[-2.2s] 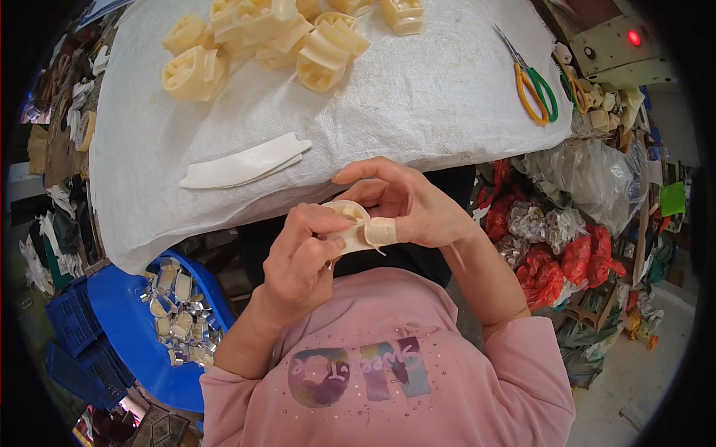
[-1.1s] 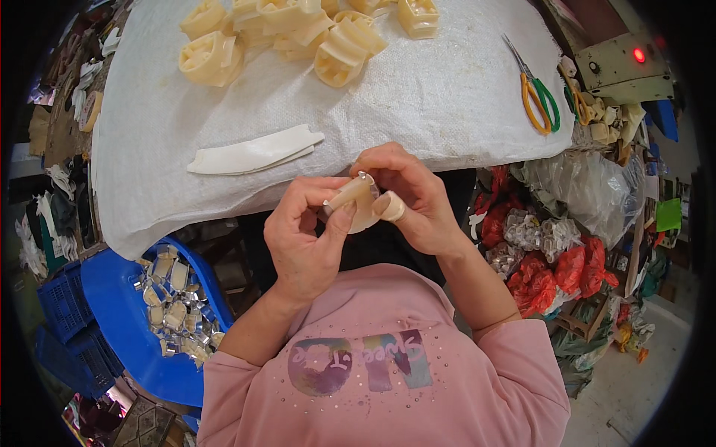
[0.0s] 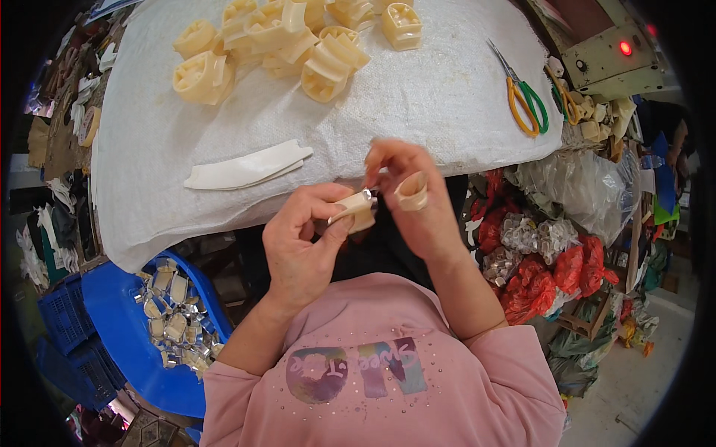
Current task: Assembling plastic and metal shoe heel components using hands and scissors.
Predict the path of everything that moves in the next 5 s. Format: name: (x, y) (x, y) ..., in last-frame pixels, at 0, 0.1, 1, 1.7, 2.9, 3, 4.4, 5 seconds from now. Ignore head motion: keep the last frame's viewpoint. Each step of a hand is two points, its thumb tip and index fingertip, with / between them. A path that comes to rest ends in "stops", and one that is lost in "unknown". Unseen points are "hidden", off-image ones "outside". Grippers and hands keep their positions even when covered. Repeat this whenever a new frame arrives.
cream plastic shoe heel with silver trim: (355, 211) (356, 211) (333, 221) (335, 228) (338, 221) (336, 221) (353, 226) (340, 216)
left hand: (351, 215)/(341, 208) (351, 222)/(338, 218) (317, 207)/(333, 175) (284, 197)/(330, 166) (297, 197)/(328, 167) (295, 197)/(329, 171) (331, 191)/(344, 165) (317, 181)/(329, 164)
right hand: (387, 184)/(369, 165) (386, 171)/(389, 124) (336, 240)/(340, 165) (353, 204)/(334, 186) (356, 214)/(330, 181) (355, 217)/(330, 182) (353, 202)/(337, 194) (356, 219)/(335, 178)

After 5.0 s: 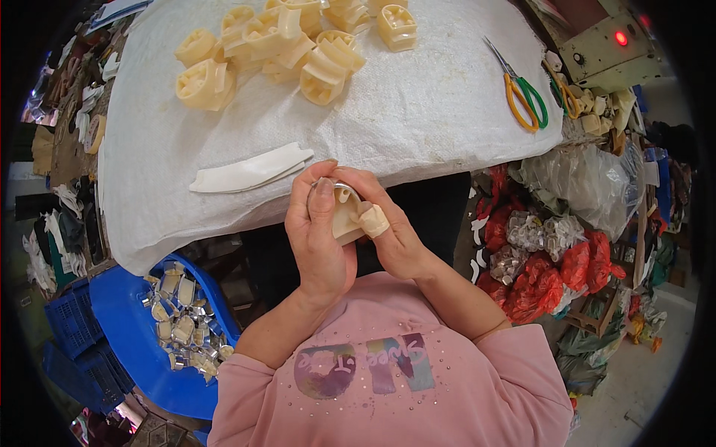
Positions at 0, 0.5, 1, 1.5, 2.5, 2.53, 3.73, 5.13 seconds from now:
cream plastic shoe heel with silver trim: (342, 212) (345, 205) (320, 216) (322, 222) (262, 246) (253, 247) (180, 262) (191, 251)
left hand: (319, 179)/(331, 162) (311, 177)/(331, 166) (291, 187)/(315, 176) (290, 190)/(315, 181) (223, 225)/(247, 206) (211, 228)/(235, 207) (141, 256)/(155, 228) (152, 242)/(166, 215)

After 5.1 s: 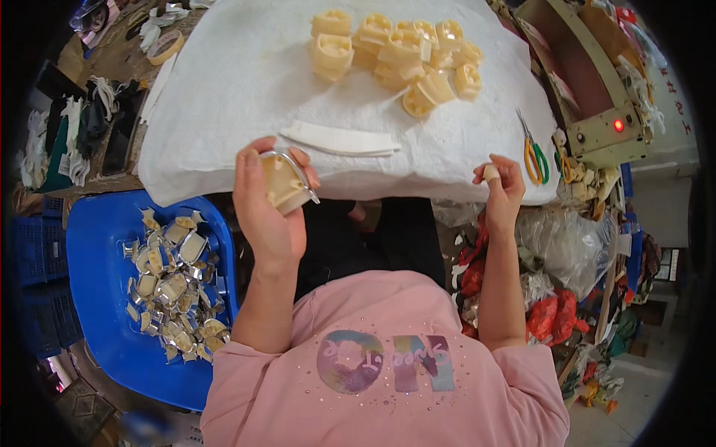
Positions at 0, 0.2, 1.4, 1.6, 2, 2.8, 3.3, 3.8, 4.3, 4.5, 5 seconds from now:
cream plastic shoe heel with silver trim: (285, 182) (287, 176) (259, 122) (282, 136) (326, 150) (393, 154) (436, 127) (381, 126) (381, 135) (385, 134) (425, 142)
left hand: (246, 156)/(273, 139) (252, 152)/(278, 138) (234, 105)/(256, 100) (259, 115)/(278, 109) (301, 123)/(317, 118) (377, 126)/(386, 123) (429, 97)/(436, 99) (366, 96)/(376, 98) (358, 100)/(374, 104) (350, 97)/(385, 101) (427, 138)/(390, 101)
right hand: (490, 166)/(490, 157) (487, 162)/(487, 154) (466, 153)/(469, 146) (465, 152)/(466, 143) (462, 150)/(462, 143) (450, 148)/(452, 138) (443, 151)/(449, 140) (513, 224)/(493, 207) (494, 311)/(493, 269) (549, 374)/(574, 340) (451, 172)/(467, 134)

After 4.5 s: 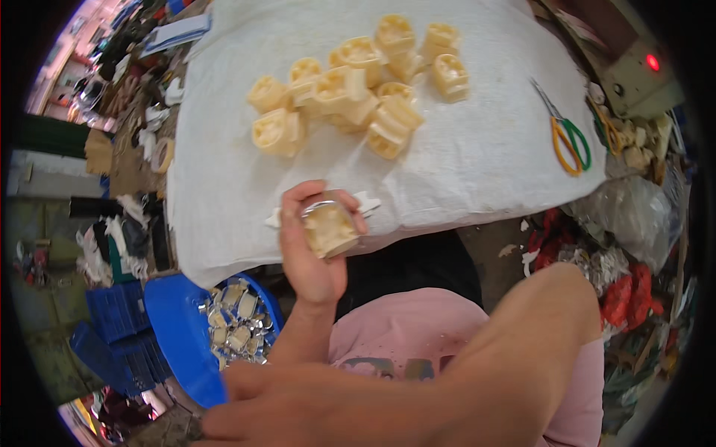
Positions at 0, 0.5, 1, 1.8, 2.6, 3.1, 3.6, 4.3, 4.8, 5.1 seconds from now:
cream plastic shoe heel with silver trim: (328, 227) (371, 224) (404, 238) (412, 253) (405, 235) (387, 224) (445, 222) (438, 240) (443, 247) (432, 233)
left hand: (278, 209)/(322, 187) (342, 247)/(339, 171) (427, 270)/(397, 212) (417, 261)/(404, 222) (416, 240)/(407, 210) (405, 234)/(387, 201) (407, 252)/(408, 226) (422, 251)/(423, 247) (427, 258)/(435, 260) (411, 247)/(424, 247)
right hand: outside (416, 243)/(428, 191) (424, 246)/(417, 205) (425, 218)/(420, 218) (420, 223)/(416, 199) (433, 217)/(421, 189) (462, 198)/(443, 188) (442, 212)/(422, 217) (441, 210)/(423, 222) (463, 233)/(439, 206)

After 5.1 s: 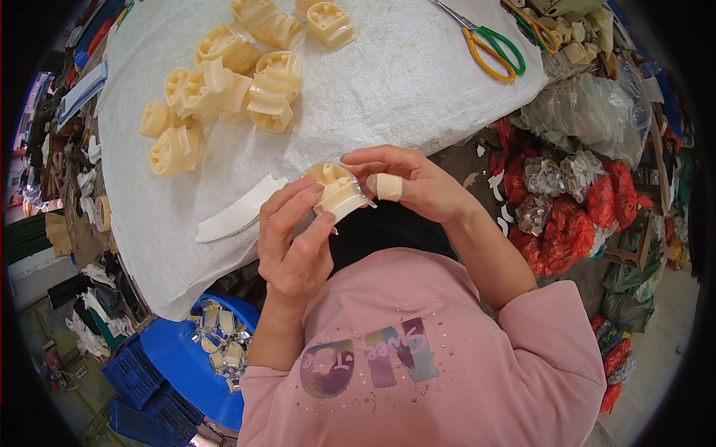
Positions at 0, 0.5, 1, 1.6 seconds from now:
cream plastic shoe heel with silver trim: (339, 193) (335, 197) (321, 161) (334, 161)
left hand: (324, 216)/(328, 213) (327, 215)/(321, 222) (329, 184)/(337, 175) (329, 188)/(332, 163)
right hand: (375, 181)/(343, 160) (363, 201)/(336, 177) (442, 95)/(438, 78) (462, 54)/(482, 22)

